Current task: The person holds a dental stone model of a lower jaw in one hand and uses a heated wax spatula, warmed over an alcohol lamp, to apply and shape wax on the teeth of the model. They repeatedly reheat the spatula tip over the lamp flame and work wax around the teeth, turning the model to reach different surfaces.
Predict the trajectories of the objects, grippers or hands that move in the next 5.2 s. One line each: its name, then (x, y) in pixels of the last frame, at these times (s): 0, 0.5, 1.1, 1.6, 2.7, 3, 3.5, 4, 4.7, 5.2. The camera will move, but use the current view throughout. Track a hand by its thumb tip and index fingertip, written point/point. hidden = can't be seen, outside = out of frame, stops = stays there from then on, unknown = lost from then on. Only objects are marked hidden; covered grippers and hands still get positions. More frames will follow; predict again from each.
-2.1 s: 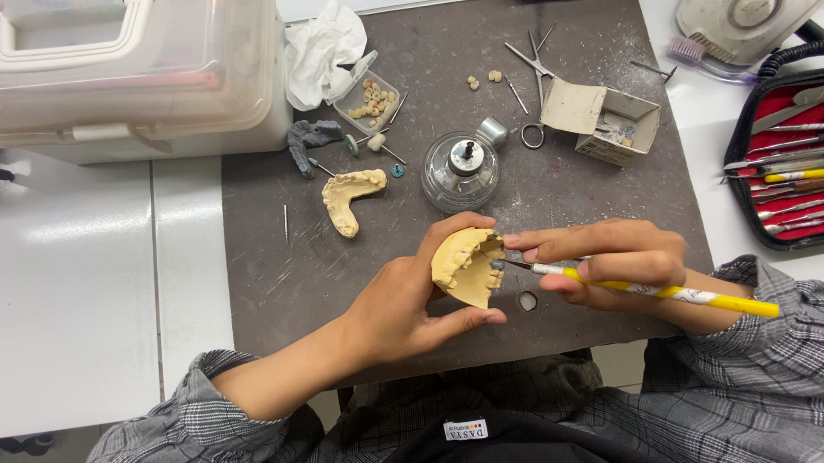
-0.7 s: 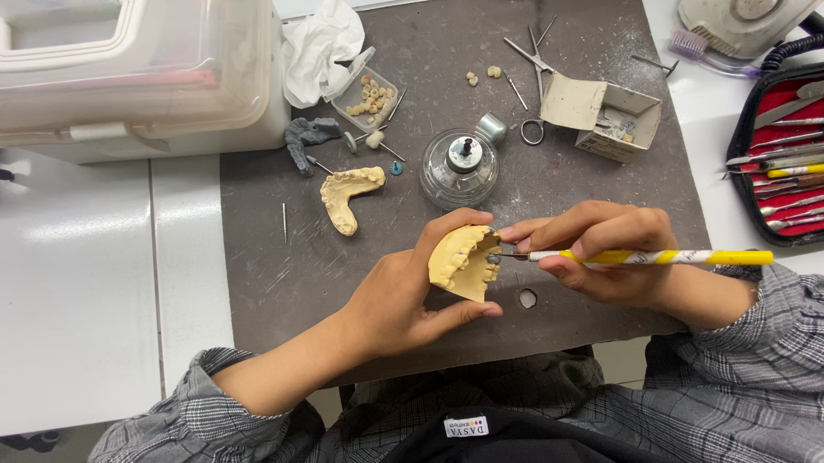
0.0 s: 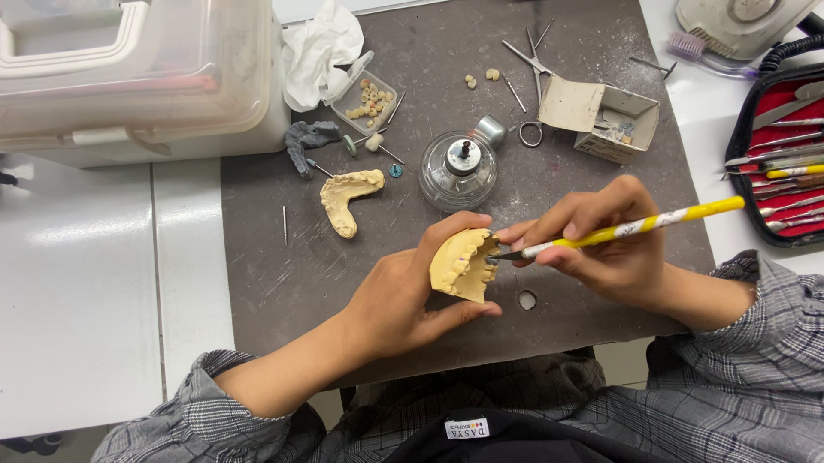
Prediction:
yellow-handled wax carving knife: (621, 230) (636, 259) (626, 264) (628, 270) (619, 239) (618, 245) (619, 249) (607, 234) (615, 245) (615, 274)
right hand: (551, 256)/(577, 221) (556, 266)/(576, 251) (541, 276)/(575, 243) (546, 280)/(572, 248) (544, 254)/(569, 227) (544, 260)/(566, 233) (543, 259)/(566, 235) (536, 249)/(562, 228) (536, 254)/(564, 237) (527, 273)/(556, 246)

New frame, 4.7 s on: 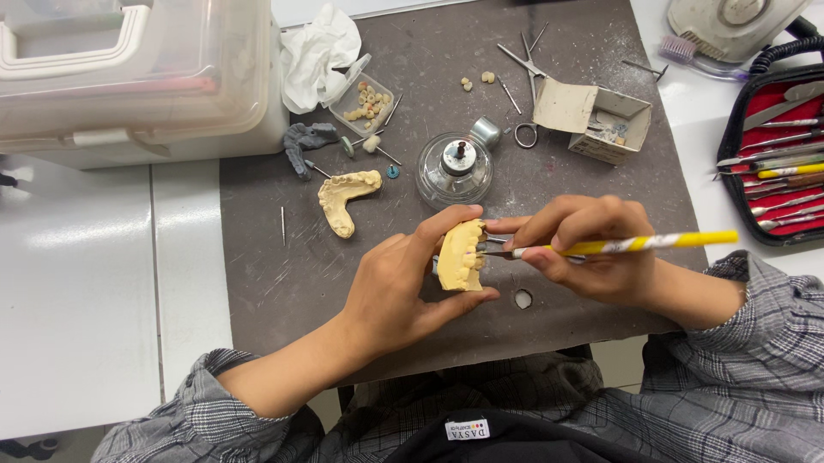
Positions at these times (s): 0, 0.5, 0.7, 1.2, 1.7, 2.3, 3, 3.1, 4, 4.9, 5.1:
yellow-handled wax carving knife: (610, 246) (610, 273) (608, 279) (591, 302) (589, 301) (591, 295) (603, 292) (605, 291) (591, 298) (599, 291) (601, 292)
left hand: (491, 301)/(469, 209) (498, 306)/(463, 215) (498, 308)/(459, 217) (497, 304)/(455, 216) (496, 304)/(451, 213) (498, 303)/(450, 218) (497, 304)/(445, 218) (497, 306)/(445, 218) (496, 303)/(449, 217) (496, 299)/(457, 209) (492, 298)/(460, 206)
right hand: (533, 254)/(560, 237) (524, 273)/(552, 246) (522, 278)/(549, 252) (506, 283)/(540, 268) (501, 278)/(535, 271) (505, 277)/(536, 261) (523, 287)/(547, 259) (523, 285)/(547, 257) (508, 281)/(541, 262) (517, 281)/(548, 256) (519, 281)/(549, 258)

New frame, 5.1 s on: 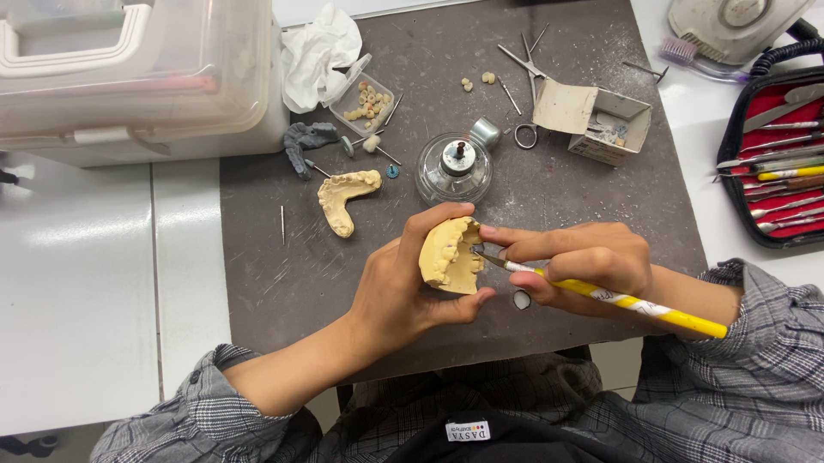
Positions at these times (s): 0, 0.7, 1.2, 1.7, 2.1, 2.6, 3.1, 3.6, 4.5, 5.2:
yellow-handled wax carving knife: (600, 293) (601, 277) (600, 284) (603, 283) (601, 286) (604, 283) (598, 289) (600, 289) (606, 270) (601, 274)
left hand: (491, 299)/(459, 207) (487, 295)/(468, 201) (494, 296)/(461, 199) (495, 299)/(459, 202) (494, 300)/(457, 204) (494, 298)/(457, 203) (494, 299)/(458, 202) (494, 296)/(458, 207) (469, 288)/(460, 198) (471, 286)/(466, 208)
right hand: (518, 282)/(548, 259) (518, 278)/(545, 255) (518, 278)/(552, 249) (520, 280)/(550, 253) (521, 282)/(548, 254) (519, 279)/(550, 253) (513, 280)/(544, 254) (515, 277)/(543, 254) (525, 268)/(559, 242) (521, 268)/(550, 252)

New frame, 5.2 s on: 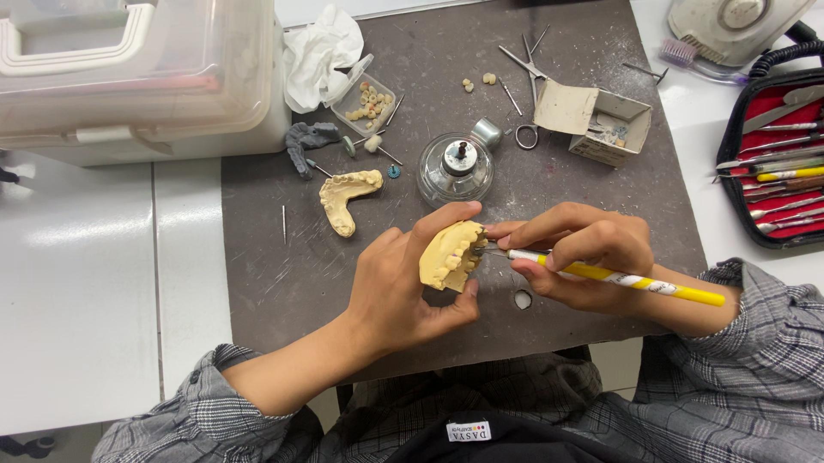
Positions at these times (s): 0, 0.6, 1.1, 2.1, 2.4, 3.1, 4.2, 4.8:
yellow full-arch dental stone model: (452, 256) (454, 257) (453, 258) (455, 258) (453, 251) (441, 243) (465, 254) (464, 252)
yellow-handled wax carving knife: (601, 274) (600, 278) (605, 276) (598, 294) (595, 292) (604, 283) (601, 321) (597, 321)
right hand: (521, 268)/(550, 252) (520, 273)/(547, 260) (525, 268)/(554, 255) (514, 271)/(552, 275) (514, 267)/(548, 268) (537, 229)/(501, 226) (515, 303)/(539, 288) (509, 300)/(531, 285)

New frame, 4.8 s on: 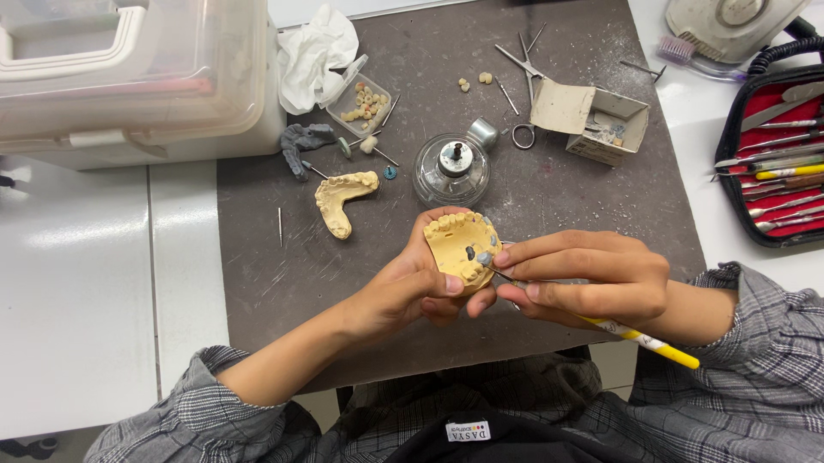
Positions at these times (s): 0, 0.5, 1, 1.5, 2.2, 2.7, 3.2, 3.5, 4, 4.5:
yellow-handled wax carving knife: (596, 320) (601, 323) (586, 324) (581, 325) (600, 314) (611, 298) (601, 311) (607, 313) (598, 316) (595, 314)
left hand: (455, 283)/(464, 216) (461, 295)/(469, 213) (463, 294)/(466, 215) (460, 295)/(469, 216) (455, 301)/(471, 220) (457, 303)/(469, 220) (458, 301)/(468, 219) (451, 298)/(475, 224) (458, 292)/(472, 222) (453, 291)/(473, 224)
right hand: (508, 300)/(530, 285) (516, 299)/(534, 288) (510, 291)/(539, 291) (505, 275)/(558, 295) (520, 304)/(542, 285) (527, 301)/(553, 278) (518, 306)/(539, 286) (524, 307)/(551, 284) (510, 303)/(532, 285) (512, 305)/(532, 288)

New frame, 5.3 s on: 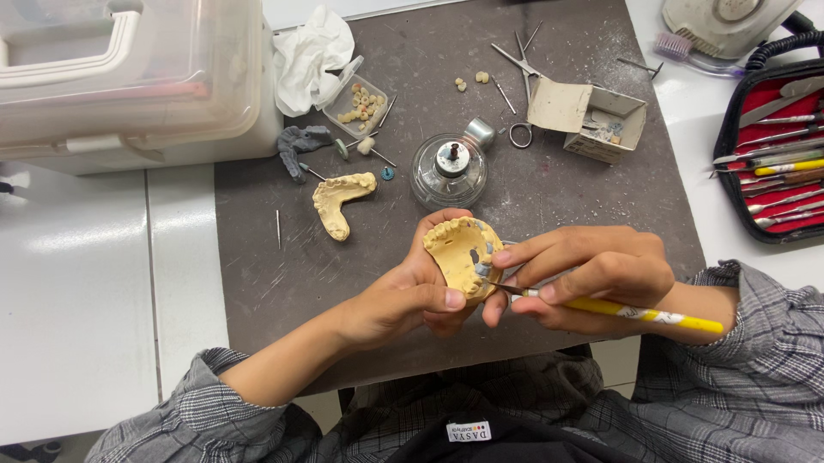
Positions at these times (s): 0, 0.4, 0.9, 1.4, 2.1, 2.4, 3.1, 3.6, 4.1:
yellow full-arch dental stone model: (463, 257) (463, 253) (450, 238) (439, 260) (449, 267) (449, 265) (455, 274) (453, 280) (454, 291)
yellow-handled wax carving knife: (605, 306) (602, 305) (609, 286) (606, 292) (606, 297) (609, 300) (584, 301) (612, 305) (604, 336)
left hand: (456, 298)/(465, 214) (459, 295)/(460, 213) (454, 281)/(455, 193) (472, 288)/(452, 233) (481, 292)/(462, 242) (479, 291)/(463, 242) (480, 316)/(481, 252) (434, 271)/(481, 259) (457, 286)/(486, 273)
right hand: (522, 312)/(546, 289) (517, 304)/(543, 284) (530, 272)/(554, 253) (523, 278)/(538, 255) (512, 296)/(536, 282) (512, 301)/(536, 286) (519, 290)/(535, 280) (533, 298)/(547, 271) (540, 334)/(530, 321)

